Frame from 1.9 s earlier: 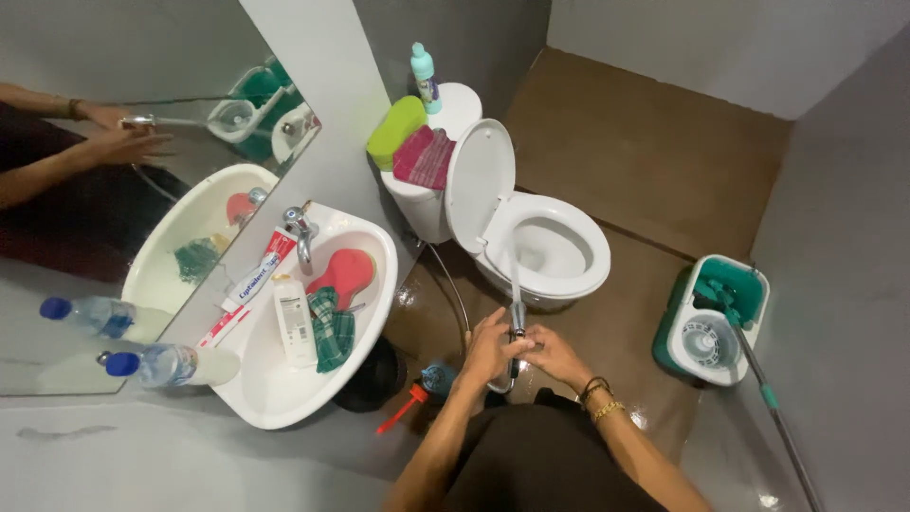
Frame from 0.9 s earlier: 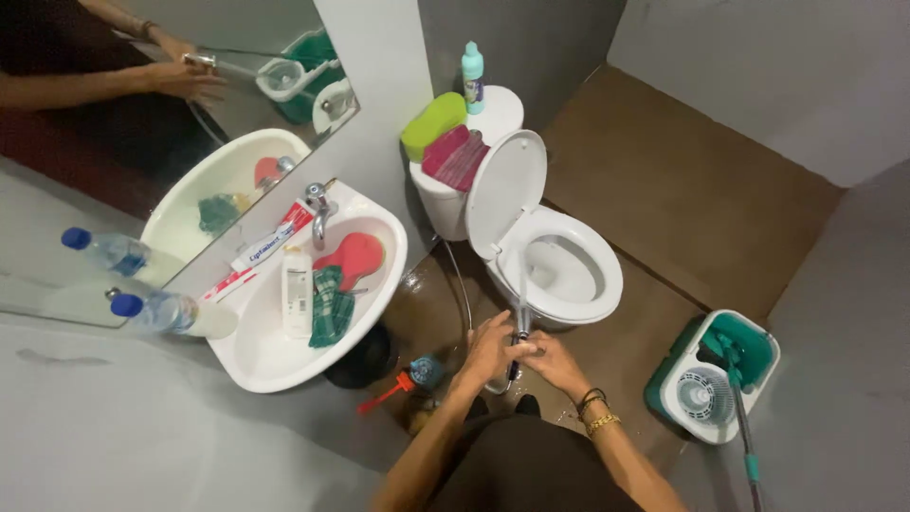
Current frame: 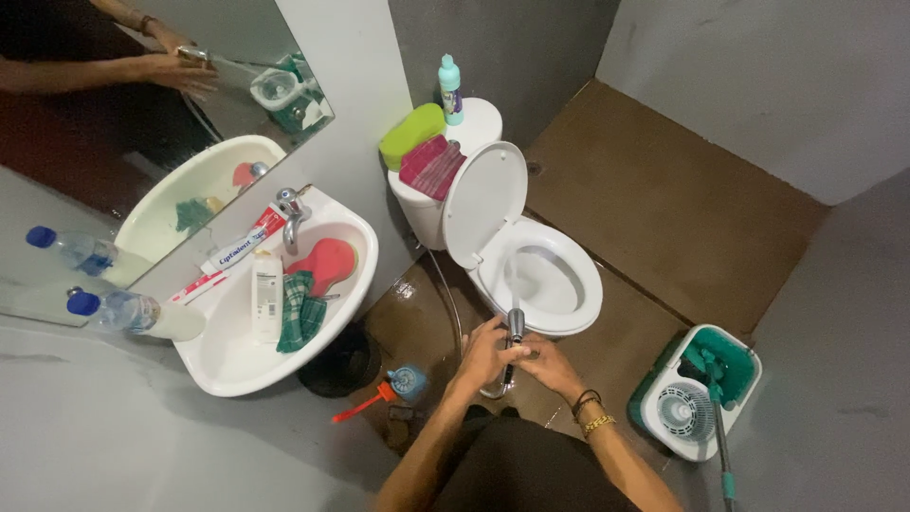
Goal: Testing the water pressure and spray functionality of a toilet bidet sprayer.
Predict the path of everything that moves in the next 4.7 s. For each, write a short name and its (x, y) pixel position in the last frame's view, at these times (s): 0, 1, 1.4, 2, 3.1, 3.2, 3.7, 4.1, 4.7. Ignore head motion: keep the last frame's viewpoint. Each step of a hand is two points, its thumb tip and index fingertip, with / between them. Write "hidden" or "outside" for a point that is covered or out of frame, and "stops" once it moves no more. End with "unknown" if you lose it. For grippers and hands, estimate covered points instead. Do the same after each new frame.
chrome bidet sprayer with hose: (513, 340) (519, 337) (520, 337) (525, 340) (548, 358) (552, 359) (565, 366) (576, 374) (585, 387)
left hand: (527, 354)/(510, 338) (529, 355)/(516, 339) (529, 355)/(518, 338) (532, 359)/(524, 339) (552, 377)/(544, 354) (556, 379)/(549, 357) (570, 389)/(563, 367) (580, 396)/(572, 372) (592, 409)/(581, 384)
right hand: (510, 360)/(512, 349) (513, 360)/(519, 357) (513, 358)/(520, 357) (515, 360)/(523, 358) (538, 380)/(543, 371) (540, 381)/(545, 374) (554, 390)/(557, 383) (564, 393)/(567, 388) (571, 406)/(573, 406)

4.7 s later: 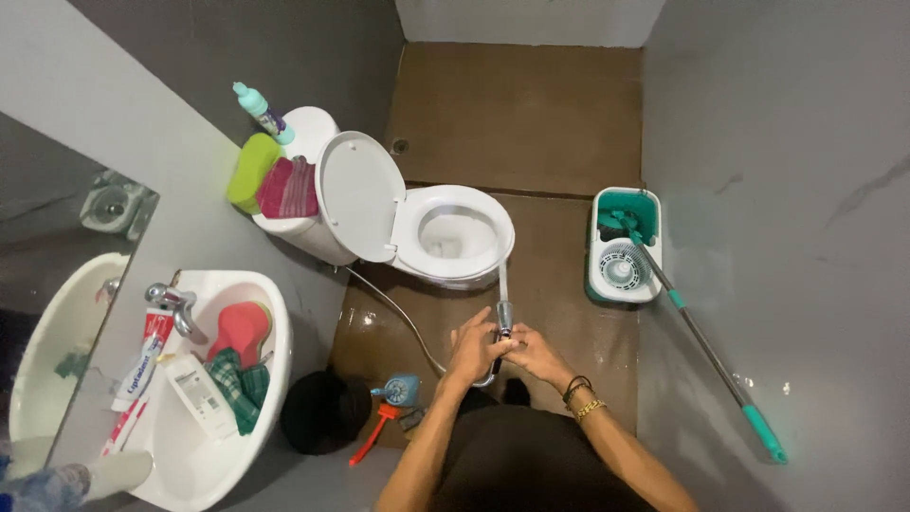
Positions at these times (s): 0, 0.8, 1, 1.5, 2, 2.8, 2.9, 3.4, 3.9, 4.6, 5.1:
chrome bidet sprayer with hose: (503, 330) (502, 341) (497, 353) (478, 367) (464, 375) (443, 384) (443, 383) (441, 392) (437, 394) (431, 396) (416, 388)
left hand: (514, 345)/(500, 329) (513, 358)/(496, 340) (508, 372)/(496, 356) (485, 388)/(479, 363) (470, 396)/(468, 374) (453, 402)/(441, 383) (452, 404)/(443, 383) (453, 410)/(439, 390) (450, 412)/(434, 391) (443, 415)/(429, 391) (426, 407)/(410, 387)
right hand: (498, 352)/(502, 351) (499, 365)/(499, 359) (496, 378)/(495, 370) (474, 392)/(473, 382) (460, 400)/(459, 393) (441, 411)/(442, 401) (438, 412)/(443, 405) (441, 419)/(444, 409) (438, 422)/(445, 417) (433, 423)/(440, 416) (415, 415)/(420, 409)

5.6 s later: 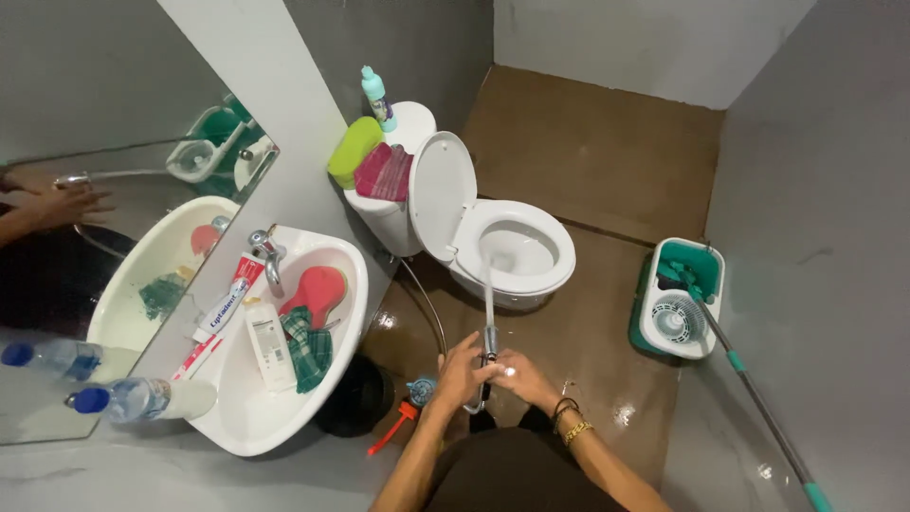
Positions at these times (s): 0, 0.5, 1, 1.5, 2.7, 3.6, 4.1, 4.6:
chrome bidet sprayer with hose: (489, 354) (495, 346) (499, 347) (501, 343) (525, 328) (541, 323) (546, 334) (537, 342)
left hand: (498, 371)/(486, 353) (506, 363)/(490, 347) (512, 361)/(496, 343) (516, 358)/(500, 343) (539, 344)/(522, 327) (553, 339)/(536, 320) (554, 351)/(543, 335) (544, 362)/(534, 342)
right hand: (490, 379)/(493, 372) (493, 369)/(501, 370) (503, 370)/(504, 362) (502, 368)/(505, 363) (525, 356)/(524, 347) (539, 348)/(537, 338) (540, 358)/(540, 349) (532, 366)/(531, 355)

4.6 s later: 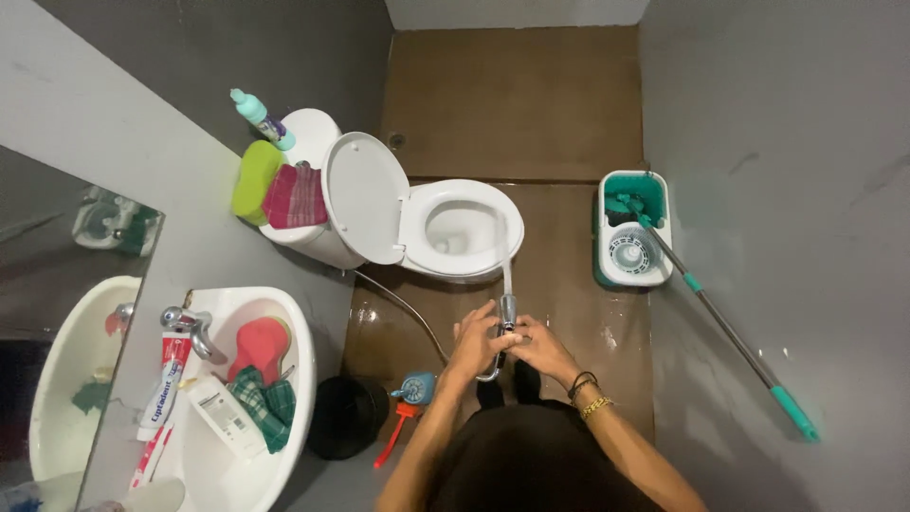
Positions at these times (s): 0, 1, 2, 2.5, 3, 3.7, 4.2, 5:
chrome bidet sprayer with hose: (506, 323) (503, 344) (517, 346) (512, 354) (510, 362) (507, 372) (493, 375) (456, 373)
left hand: (517, 342)/(503, 322) (511, 363)/(505, 338) (530, 364)/(518, 345) (527, 372)/(515, 350) (526, 378)/(504, 360) (526, 386)/(505, 367) (511, 388)/(485, 372) (474, 387)/(455, 368)
right hand: (507, 348)/(503, 337) (500, 368)/(501, 357) (518, 373)/(515, 364) (518, 381)/(518, 373) (516, 386)/(514, 379) (514, 397)/(516, 393) (504, 395)/(499, 386) (465, 396)/(464, 387)

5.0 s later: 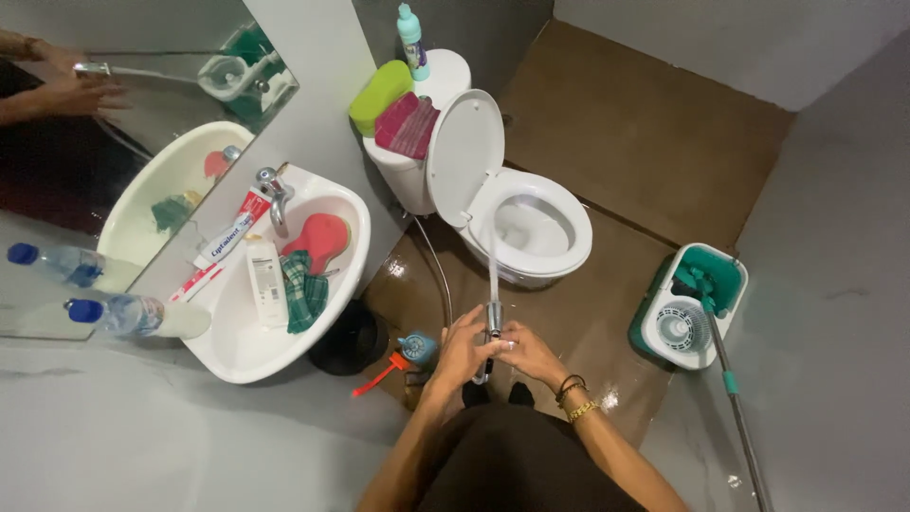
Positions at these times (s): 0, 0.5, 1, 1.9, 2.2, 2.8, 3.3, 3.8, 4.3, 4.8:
chrome bidet sprayer with hose: (492, 330) (491, 328) (491, 309) (524, 255) (527, 233) (531, 231) (536, 251) (545, 214) (539, 238) (545, 245)
left hand: (505, 348)/(493, 325) (501, 346)/(489, 324) (506, 325)/(485, 311) (544, 266)/(523, 261) (547, 239)/(522, 234) (552, 238)/(529, 231) (558, 256)/(535, 251) (567, 219)/(542, 214) (561, 248)/(535, 243) (570, 256)/(546, 249)
right hand: (493, 354)/(493, 346) (491, 352)/(492, 344) (497, 333)/(490, 330) (532, 275)/(522, 272) (538, 256)/(527, 249) (542, 254)/(531, 252) (546, 272)/(536, 264) (558, 233)/(542, 230) (552, 262)/(539, 254) (558, 271)/(544, 262)

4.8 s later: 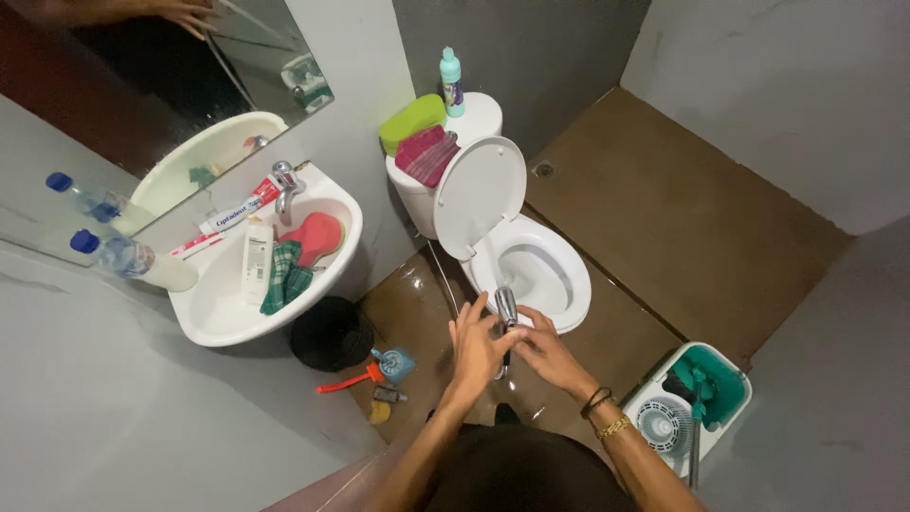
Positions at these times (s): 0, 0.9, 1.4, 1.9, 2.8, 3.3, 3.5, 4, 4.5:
chrome bidet sprayer with hose: (506, 317) (512, 303) (519, 307) (532, 284) (507, 335) (476, 341) (459, 332) (422, 311) (405, 292)
left hand: (524, 335)/(506, 321) (530, 320)/(511, 303) (536, 326)/(519, 311) (549, 307)/(533, 288) (525, 359)/(507, 334) (496, 362)/(477, 338) (481, 351)/(460, 326) (445, 324)/(425, 307) (429, 305)/(410, 289)
right hand: (512, 346)/(505, 332) (518, 330)/(512, 321) (528, 337)/(519, 323) (537, 317)/(529, 300) (514, 366)/(509, 342) (489, 372)/(485, 337) (473, 364)/(466, 327) (439, 338)/(431, 299) (422, 319)/(410, 283)

